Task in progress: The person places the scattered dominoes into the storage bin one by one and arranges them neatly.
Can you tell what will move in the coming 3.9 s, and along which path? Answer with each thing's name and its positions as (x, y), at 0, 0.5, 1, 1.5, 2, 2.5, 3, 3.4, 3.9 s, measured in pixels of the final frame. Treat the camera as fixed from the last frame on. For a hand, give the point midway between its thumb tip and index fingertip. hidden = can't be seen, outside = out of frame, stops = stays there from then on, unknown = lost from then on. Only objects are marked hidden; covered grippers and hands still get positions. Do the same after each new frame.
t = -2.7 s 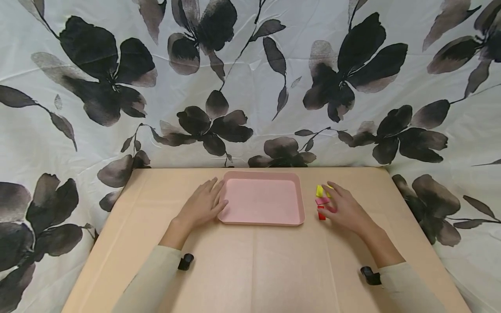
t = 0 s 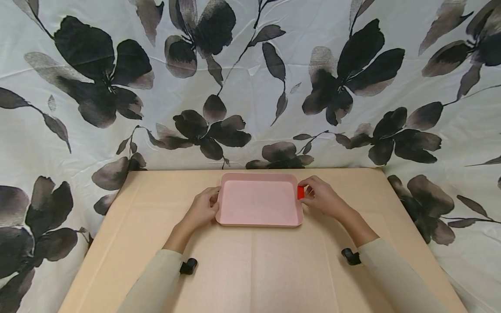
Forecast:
red domino: (301, 192) (281, 183) (257, 184) (241, 189) (233, 190) stops
right hand: (298, 194) (278, 185) (254, 186) (238, 192) (230, 192) (229, 191) (233, 188) (242, 187) (256, 189)

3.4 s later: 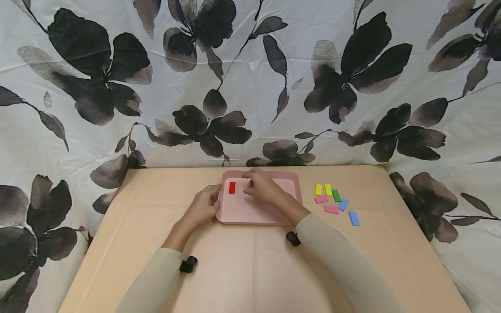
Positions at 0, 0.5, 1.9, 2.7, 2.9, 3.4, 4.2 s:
yellow domino: (319, 190) (319, 190) (319, 190) (319, 197) (317, 193) (307, 182) (277, 175)
right hand: (242, 185) (256, 188) (318, 195) (317, 198) (315, 194) (305, 183) (274, 178)

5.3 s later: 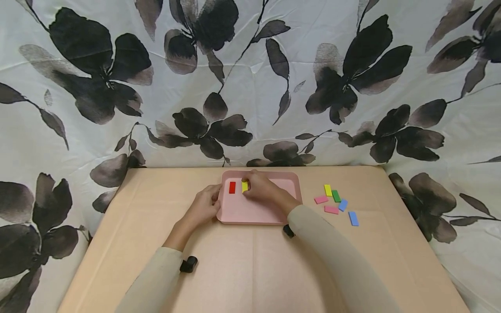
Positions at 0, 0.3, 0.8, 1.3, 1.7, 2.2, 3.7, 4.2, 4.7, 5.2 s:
yellow domino: (245, 186) (241, 187) (238, 192) stops
right hand: (242, 189) (238, 189) (235, 195) (232, 196) (231, 195) (232, 195) (311, 188) (328, 192) (329, 198) (329, 198)

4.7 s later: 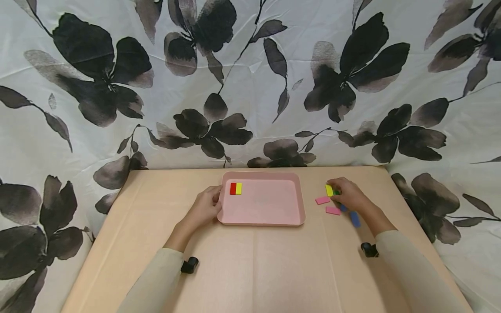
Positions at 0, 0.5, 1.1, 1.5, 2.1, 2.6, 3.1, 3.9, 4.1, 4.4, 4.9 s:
yellow domino: (330, 190) (329, 189) (326, 186) (314, 188) (288, 187) (268, 189) (256, 191) (247, 191) (244, 191) stops
right hand: (329, 191) (329, 191) (326, 188) (314, 189) (288, 189) (267, 191) (254, 193) (246, 193) (243, 193) stops

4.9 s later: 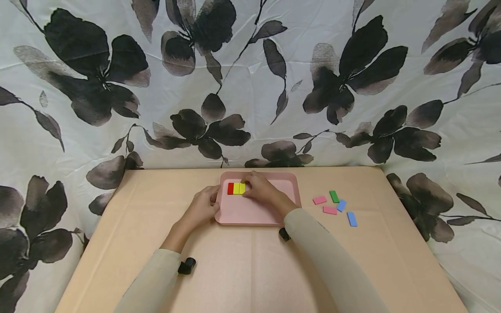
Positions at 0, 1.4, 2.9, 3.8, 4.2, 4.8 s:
pink domino: (319, 200) (319, 200) hidden (317, 208) (317, 207) (304, 192)
right hand: (239, 190) (244, 193) (312, 200) (318, 208) (319, 207) (305, 193)

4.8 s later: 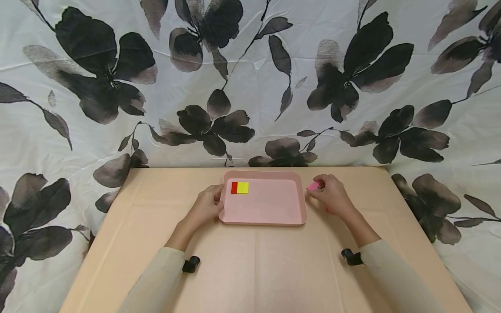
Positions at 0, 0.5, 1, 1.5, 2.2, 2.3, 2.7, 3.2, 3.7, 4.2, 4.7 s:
pink domino: (313, 187) (286, 181) (265, 185) (259, 188) (253, 188) stops
right hand: (311, 187) (283, 182) (261, 187) (256, 189) (250, 190) (249, 190) (248, 190) (248, 190) (247, 190) (262, 185) (292, 183)

